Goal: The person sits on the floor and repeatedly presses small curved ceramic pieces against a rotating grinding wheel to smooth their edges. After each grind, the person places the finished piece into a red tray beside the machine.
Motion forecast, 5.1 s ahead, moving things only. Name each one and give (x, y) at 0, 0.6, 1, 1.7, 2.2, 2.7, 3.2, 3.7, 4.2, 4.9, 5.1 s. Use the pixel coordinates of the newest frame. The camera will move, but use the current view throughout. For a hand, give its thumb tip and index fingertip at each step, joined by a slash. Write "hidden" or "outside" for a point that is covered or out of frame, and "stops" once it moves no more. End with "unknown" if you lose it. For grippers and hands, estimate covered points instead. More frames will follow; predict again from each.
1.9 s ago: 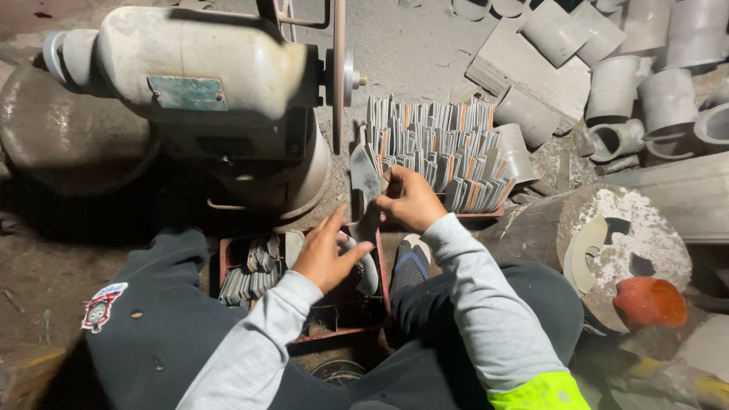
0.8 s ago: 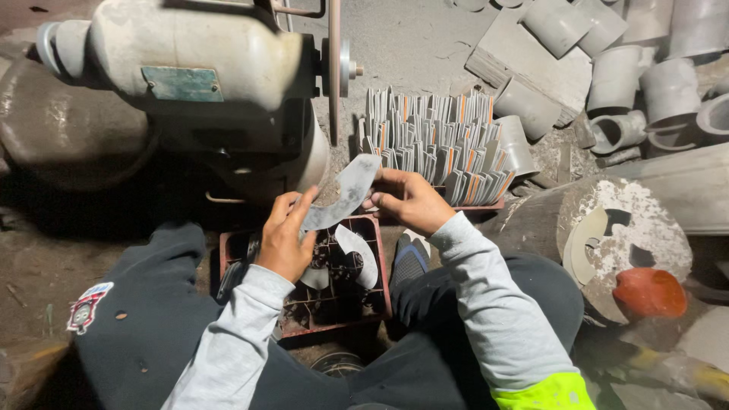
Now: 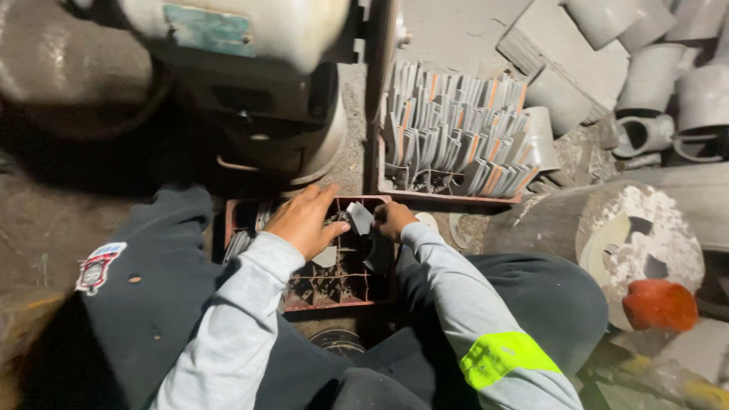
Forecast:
curved light gray piece: (326, 257) (307, 234) (333, 237) (390, 115) (393, 164) (383, 111) (388, 153) (389, 123) (386, 112) (391, 160) (402, 148)
left hand: (344, 226)/(333, 185) (319, 211)/(304, 170) (333, 207)/(329, 181) (373, 163)/(380, 152) (357, 211)/(346, 168) (367, 171)/(368, 162) (373, 212)/(373, 182) (372, 192)/(379, 173) (374, 169)/(377, 159) (363, 217)/(354, 180) (367, 208)/(360, 172)
right hand: (375, 223)/(376, 215) (312, 256)/(316, 244) (377, 217)/(359, 192) (388, 124)/(382, 83) (405, 168)/(389, 146) (391, 122)/(381, 83) (402, 166)/(386, 133) (394, 138)/(383, 100) (394, 132)/(383, 85) (411, 183)/(390, 152) (415, 166)/(397, 134)

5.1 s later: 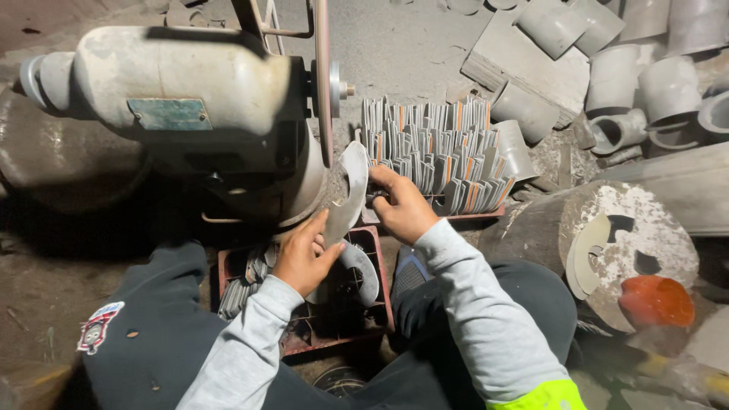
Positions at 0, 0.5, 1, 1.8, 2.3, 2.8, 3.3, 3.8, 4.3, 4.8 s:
curved light gray piece: (352, 191) (335, 154) (342, 202) (336, 159) (360, 226) (346, 203) (335, 157) (333, 211) (334, 167) (335, 217)
left hand: (341, 245)/(330, 212) (339, 184)/(342, 184) (333, 259)/(315, 222) (339, 198)/(347, 193) (384, 286)/(364, 271) (363, 256)/(333, 193) (345, 189)/(348, 176) (349, 260)/(313, 201) (348, 202)/(337, 180) (354, 267)/(333, 212)
right hand: (378, 201)/(356, 174) (352, 157)/(339, 118) (369, 224)/(349, 189) (350, 171)/(335, 127) (376, 257)/(359, 211) (373, 178)/(368, 160) (351, 154)/(338, 120) (375, 212)/(354, 194) (348, 164)/(335, 135) (370, 211)/(349, 191)

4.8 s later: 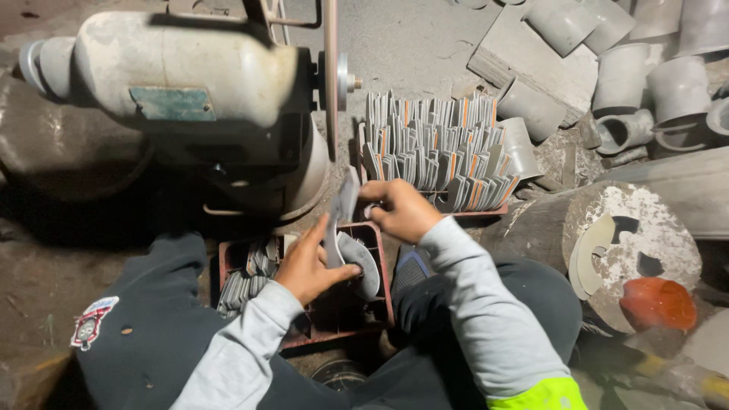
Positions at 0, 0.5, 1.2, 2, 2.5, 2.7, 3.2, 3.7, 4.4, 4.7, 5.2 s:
curved light gray piece: (338, 214) (338, 167) (337, 210) (345, 223) (360, 184) (355, 167) (339, 152) (363, 199) (361, 198) (340, 238) (355, 258)
left hand: (357, 266)/(336, 209) (355, 214)/(347, 187) (354, 265)/(318, 205) (326, 267)/(333, 207) (368, 238)/(352, 207) (354, 216)/(357, 195) (340, 187)/(349, 180) (340, 251)/(330, 212) (335, 252)/(325, 215) (328, 256)/(333, 233) (316, 248)/(302, 217)
right hand: (373, 208)/(353, 188) (353, 169)/(340, 142) (384, 208)/(364, 197) (379, 202)/(364, 197) (362, 208)/(376, 191) (361, 184)/(361, 164) (355, 161)/(343, 117) (392, 210)/(371, 179) (380, 212)/(366, 182) (371, 241)/(359, 213) (365, 268)/(370, 245)

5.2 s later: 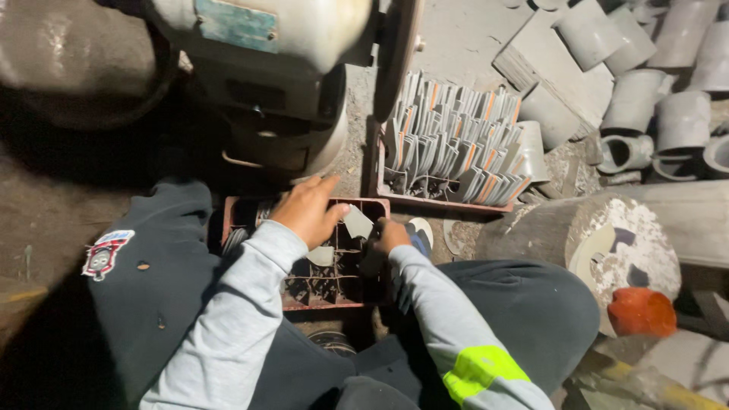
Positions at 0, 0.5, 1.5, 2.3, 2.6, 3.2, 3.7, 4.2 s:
curved gray piece with dark smudges: hidden hidden (348, 204) (350, 197) (450, 134) (480, 165) (473, 165) (467, 180)
curved light gray piece: (362, 231) (360, 223) (348, 201) (350, 196) (451, 132) (480, 165) (473, 164) (467, 179)
left hand: (346, 206)/(335, 174) (348, 221)/(337, 192) (324, 175)/(338, 170) (346, 188)/(345, 175) (347, 181)/(341, 164) (329, 183)/(341, 184) (348, 194)/(352, 188) (367, 207)/(371, 192)
right hand: (371, 242)/(379, 221) (364, 238)/(378, 216) (368, 224)/(357, 200) (364, 228)/(366, 209) (464, 167)/(472, 163) (477, 179)/(485, 181) (467, 181)/(472, 185) (461, 193)/(469, 197)

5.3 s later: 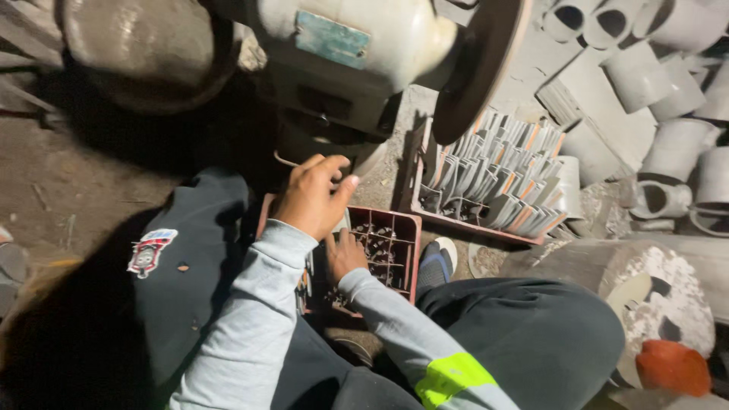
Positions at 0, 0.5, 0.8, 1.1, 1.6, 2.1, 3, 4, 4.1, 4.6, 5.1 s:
curved off-white piece with brown stain: (341, 225) (380, 202) (447, 174) (443, 155) (439, 182) (442, 148) (457, 164) (457, 175) (456, 166) (445, 139) (455, 172)
left hand: (354, 179)/(344, 159) (378, 215)/(364, 181) (418, 232)/(421, 203) (431, 200)/(444, 181) (423, 240)/(418, 220) (426, 198)/(434, 181) (430, 217)/(433, 185) (425, 230)/(426, 192) (434, 220)/(434, 185) (431, 182)/(435, 170) (432, 229)/(431, 195)
right hand: (335, 259)/(332, 236) (379, 228)/(388, 197) (440, 211)/(453, 167) (457, 166)/(456, 125) (463, 197)/(450, 163) (459, 159)/(455, 120) (469, 174)/(454, 147) (464, 193)/(449, 171) (465, 181)/(453, 154) (447, 154)/(449, 115) (470, 197)/(456, 167)

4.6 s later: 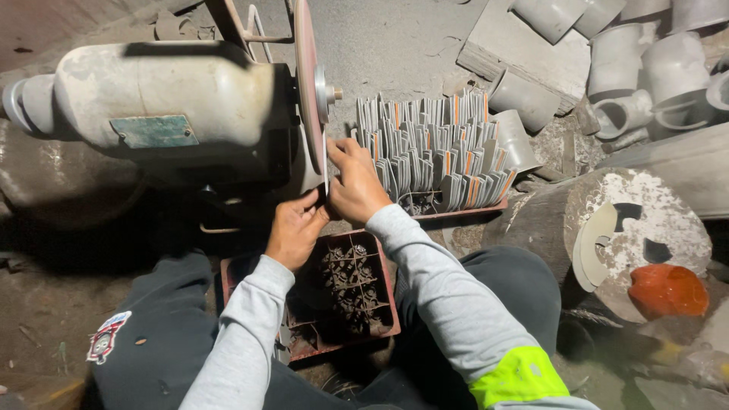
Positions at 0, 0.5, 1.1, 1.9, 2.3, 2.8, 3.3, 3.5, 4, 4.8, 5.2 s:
curved off-white piece with brown stain: (326, 165) (345, 193) (326, 171) (339, 200) (326, 177) (330, 216) (328, 182) (328, 187) (301, 233) (242, 299) (271, 278)
left hand: (332, 209)/(336, 194) (347, 254)/(337, 221) (331, 210)/(336, 194) (349, 252)/(321, 205) (330, 208)/(331, 197) (339, 262)/(314, 216) (340, 230)/(342, 201) (339, 233)/(339, 197) (253, 253)/(261, 219) (223, 260)/(241, 262) (245, 250)/(260, 260)
right hand: (339, 176)/(325, 139) (370, 212)/(348, 186) (340, 179)/(329, 146) (357, 195)/(355, 183) (339, 172)/(324, 138) (367, 218)/(353, 195) (339, 184)/(326, 154) (343, 191)/(333, 166) (363, 234)/(359, 229) (509, 313)/(522, 316) (470, 378)/(480, 380)

